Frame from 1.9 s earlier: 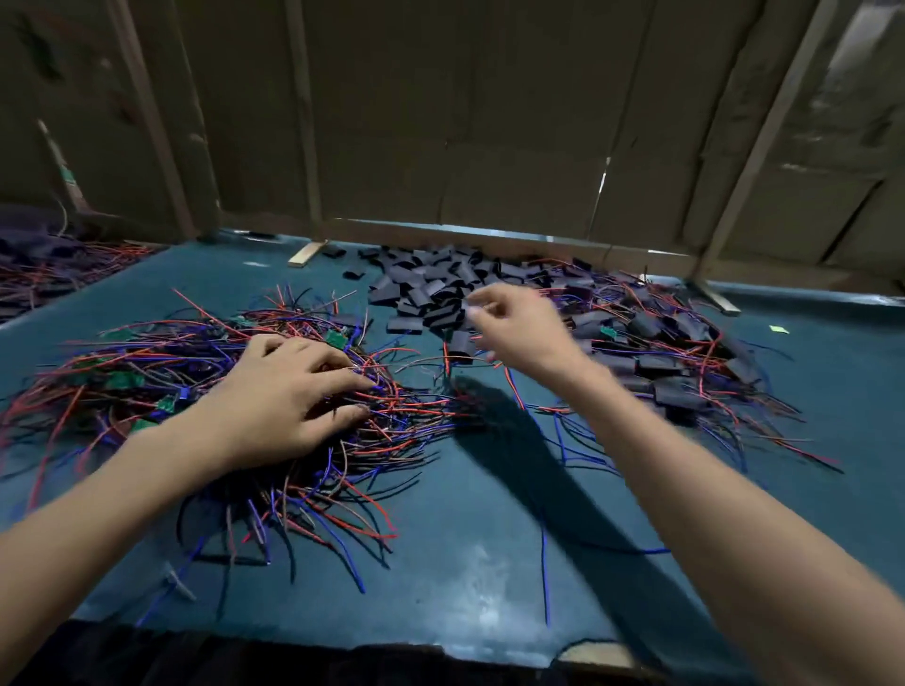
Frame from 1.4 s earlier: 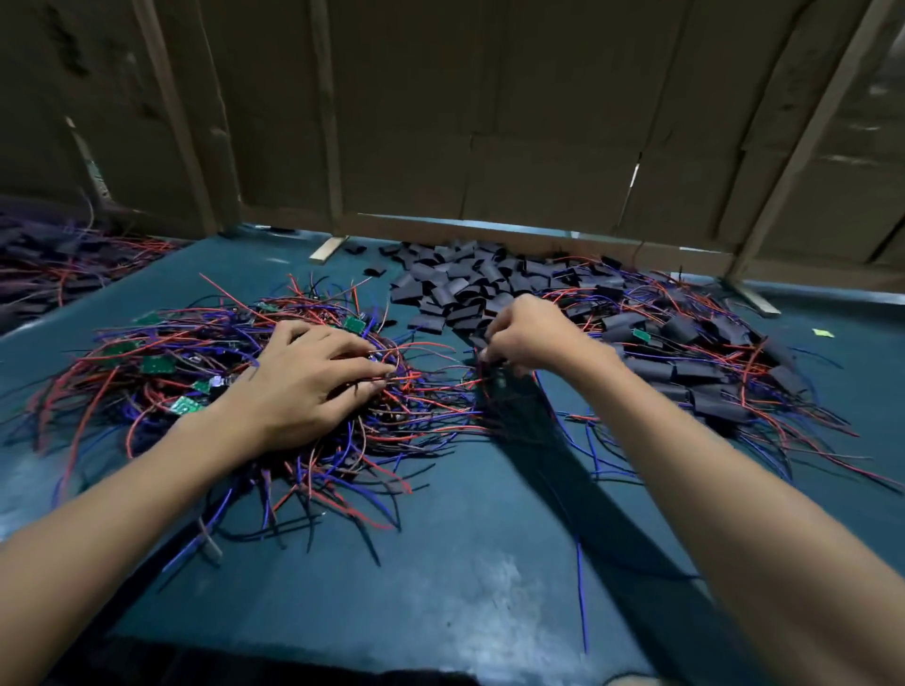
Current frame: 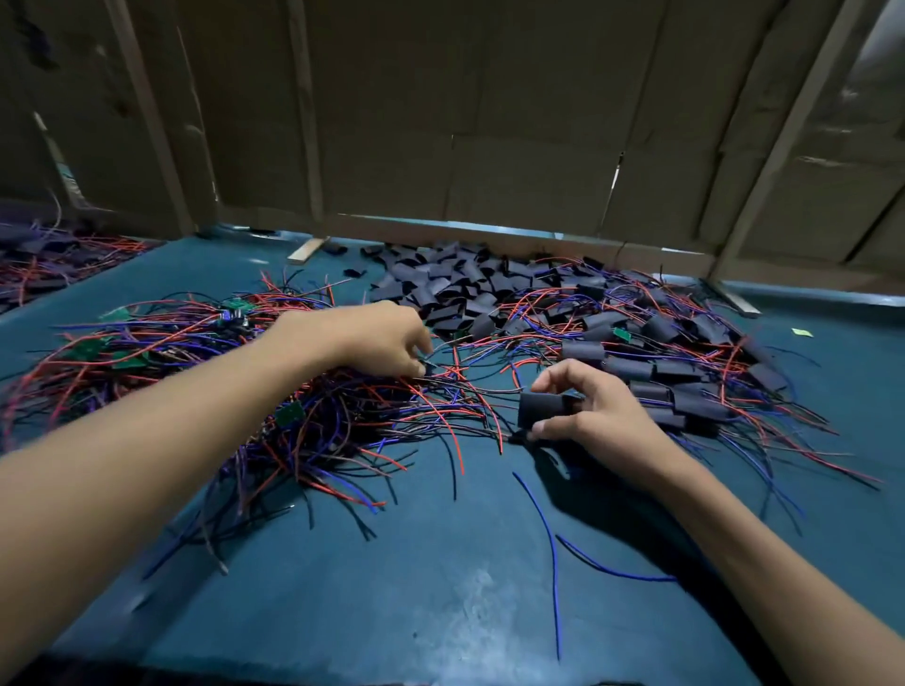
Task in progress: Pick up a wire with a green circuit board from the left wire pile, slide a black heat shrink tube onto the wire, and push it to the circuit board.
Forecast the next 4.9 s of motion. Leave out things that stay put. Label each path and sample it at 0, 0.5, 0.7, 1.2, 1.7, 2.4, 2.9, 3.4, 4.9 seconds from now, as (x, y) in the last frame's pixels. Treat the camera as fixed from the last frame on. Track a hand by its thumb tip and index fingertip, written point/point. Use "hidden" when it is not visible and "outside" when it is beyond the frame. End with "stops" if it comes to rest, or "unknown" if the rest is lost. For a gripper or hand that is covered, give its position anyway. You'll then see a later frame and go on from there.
green circuit board with wires: (415, 234) (455, 194) (465, 196) (433, 267) (462, 261) (445, 256) (445, 250) (522, 288) (557, 356)
black heat shrink tube: (544, 410) (576, 370) (586, 365) (543, 402) (534, 421) (534, 428) (530, 421) (554, 406) (577, 378)
left hand: (423, 369)/(432, 351) (453, 211)/(463, 193) (460, 199)/(476, 199) (443, 267)/(492, 268) (476, 269)/(532, 284) (465, 266)/(521, 274) (463, 262)/(522, 264) (515, 282)/(535, 305) (553, 352)/(539, 356)
right hand: (530, 438)/(536, 398) (538, 373)/(546, 380) (563, 342)/(543, 362) (518, 416)/(511, 419) (491, 426)/(518, 441) (495, 435)/(527, 453) (495, 427)/(526, 452) (520, 393)/(522, 440) (547, 397)/(583, 368)

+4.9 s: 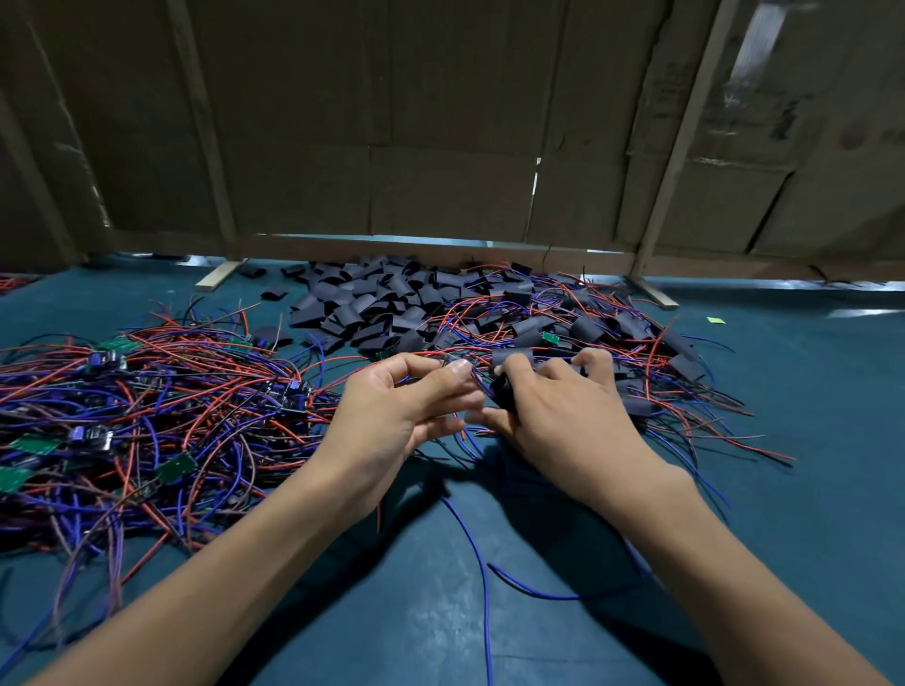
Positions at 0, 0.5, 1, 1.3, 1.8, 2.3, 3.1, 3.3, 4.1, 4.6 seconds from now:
black heat shrink tube: (502, 389) (490, 400) (487, 412) (478, 418) (531, 388) hidden hidden hidden hidden hidden
green circuit board with wires: hidden hidden hidden hidden hidden hidden (315, 213) (345, 253) (270, 269) (286, 290)
black heat shrink tube: hidden hidden hidden hidden hidden hidden (425, 358) (410, 356) (451, 329) (448, 385)
left hand: (466, 367)/(455, 372) (479, 384)/(478, 386) (474, 394)/(475, 403) (472, 403)/(468, 421) (459, 383)/(460, 400) (294, 402)/(292, 393) (317, 233)/(321, 226) (328, 249)/(346, 255) (333, 302)/(349, 281) (377, 335)/(364, 291)
right hand: (469, 414)/(508, 378) (451, 417)/(487, 398) (448, 427)/(467, 395) (446, 431)/(449, 384) (483, 390)/(497, 304) (432, 320)/(412, 291) (414, 365)/(408, 338) (403, 359)/(407, 345) (432, 343)/(440, 301) (429, 403)/(437, 375)

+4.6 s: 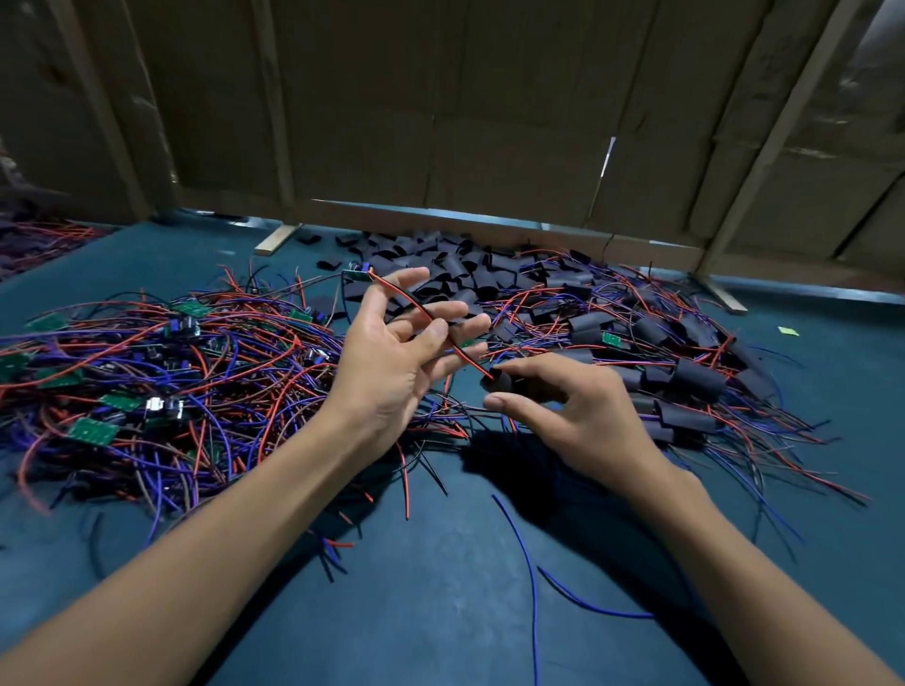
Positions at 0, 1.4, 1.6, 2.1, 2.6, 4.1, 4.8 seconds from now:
green circuit board with wires: (356, 272) (496, 359) (495, 360) hidden hidden hidden hidden
black heat shrink tube: (509, 383) (523, 364) (521, 364) (582, 340) hidden hidden hidden
black heat shrink tube: hidden hidden hidden hidden (434, 318) (383, 328) (446, 373)
left hand: (441, 325)/(432, 279) (487, 350)/(486, 347) (484, 350)/(481, 351) (477, 359)/(482, 338) (425, 342)/(415, 340) (383, 348)/(402, 300) (432, 392)/(456, 350)
right hand: (490, 400)/(497, 371) (505, 381)/(520, 342) (507, 379)/(519, 343) (567, 337)/(573, 317) (592, 352)/(587, 310) (535, 409)/(512, 378) (565, 404)/(553, 412)

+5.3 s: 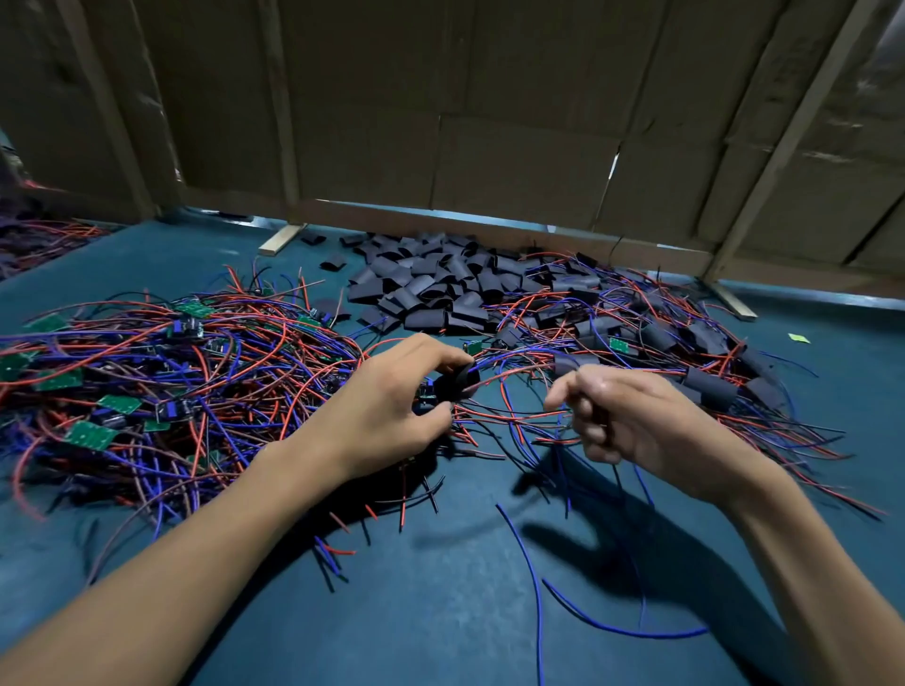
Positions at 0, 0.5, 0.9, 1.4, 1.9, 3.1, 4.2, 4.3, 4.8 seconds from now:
black heat shrink tube: (452, 383) (464, 375) (459, 375) (469, 385) (465, 385) (476, 376) (608, 327) (675, 330) (718, 386)
green circuit board with wires: hidden (637, 444) (637, 445) (637, 445) (633, 444) (523, 381) hidden hidden hidden
left hand: (445, 403)/(468, 360) (455, 403)/(467, 350) (452, 404)/(464, 351) (456, 410)/(475, 358) (453, 410)/(473, 362) (461, 400)/(484, 350) (467, 371)/(471, 289) (405, 367)/(404, 312) (428, 373)/(428, 359)
right hand: (575, 369)/(548, 408) (591, 356)/(583, 403) (598, 349)/(593, 399) (595, 345)/(583, 393) (605, 336)/(595, 382) (531, 403)/(535, 377) (630, 330)/(626, 320) (688, 328)/(692, 322) (592, 367)/(580, 348)

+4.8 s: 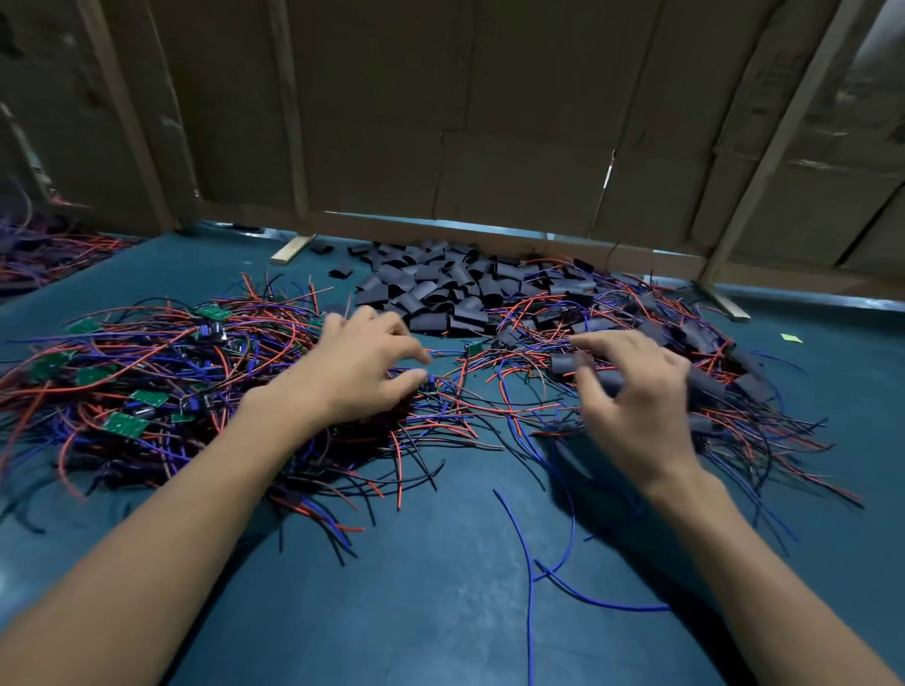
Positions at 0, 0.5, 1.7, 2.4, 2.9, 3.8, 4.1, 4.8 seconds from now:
green circuit board with wires: hidden (433, 338) (575, 360) (613, 429) (594, 406) (561, 364) (538, 354) (517, 378)
black heat shrink tube: hidden hidden hidden (441, 326) (483, 335) (437, 308) (467, 353) (500, 381)
left hand: (431, 370)/(431, 358) (450, 328)/(459, 293) (579, 376)/(559, 359) (436, 334)/(438, 328) (480, 362)/(493, 303) (420, 325)/(436, 303) (456, 377)/(474, 326) (488, 394)/(507, 360)
right hand: (583, 363)/(571, 345) (568, 365)/(564, 342) (630, 306)/(575, 311) (605, 331)/(572, 337) (574, 339)/(562, 348) (546, 382)/(546, 359) (553, 373)/(531, 348) (522, 390)/(531, 380)

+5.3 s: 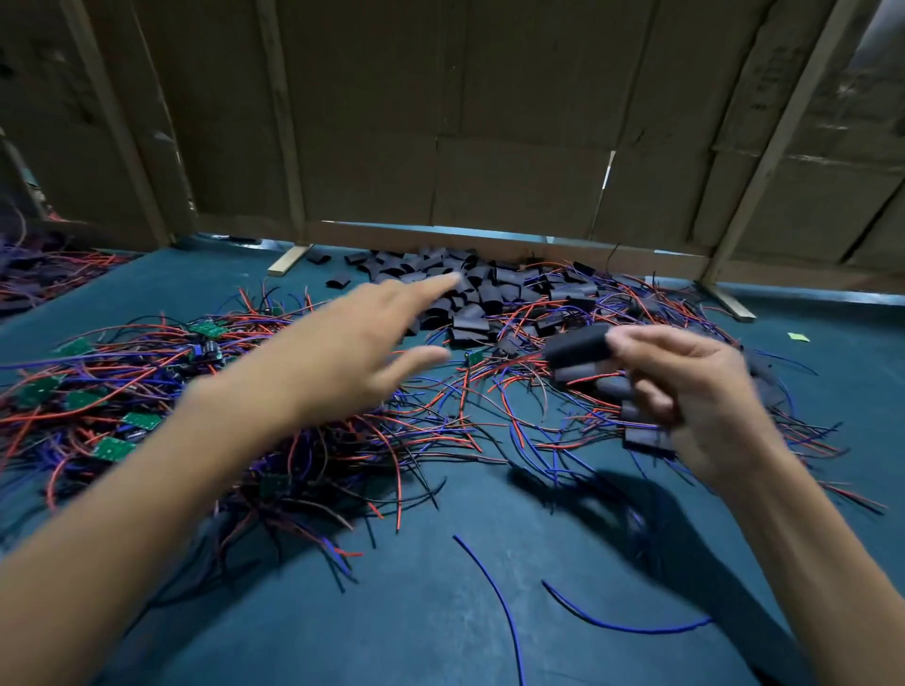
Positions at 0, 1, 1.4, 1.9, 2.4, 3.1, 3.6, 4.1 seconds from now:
green circuit board with wires: hidden hidden (545, 409) (612, 362) (586, 355) (579, 380) (537, 403) (544, 417)
black heat shrink tube: hidden hidden hidden (444, 313) (445, 335) (448, 381) (458, 411) (430, 382)
left hand: (447, 353)/(451, 267) (440, 305)/(444, 300) (572, 293)/(567, 290) (452, 328)/(444, 311) (458, 336)/(460, 309) (476, 409)/(464, 412) (526, 411)/(499, 396) (471, 358)/(458, 365)
right hand: (620, 343)/(603, 334) (557, 376)/(548, 363) (533, 362)/(510, 343) (618, 325)/(580, 319) (586, 385)/(550, 324) (583, 356)/(532, 342) (531, 429)/(496, 360) (521, 380)/(506, 423)

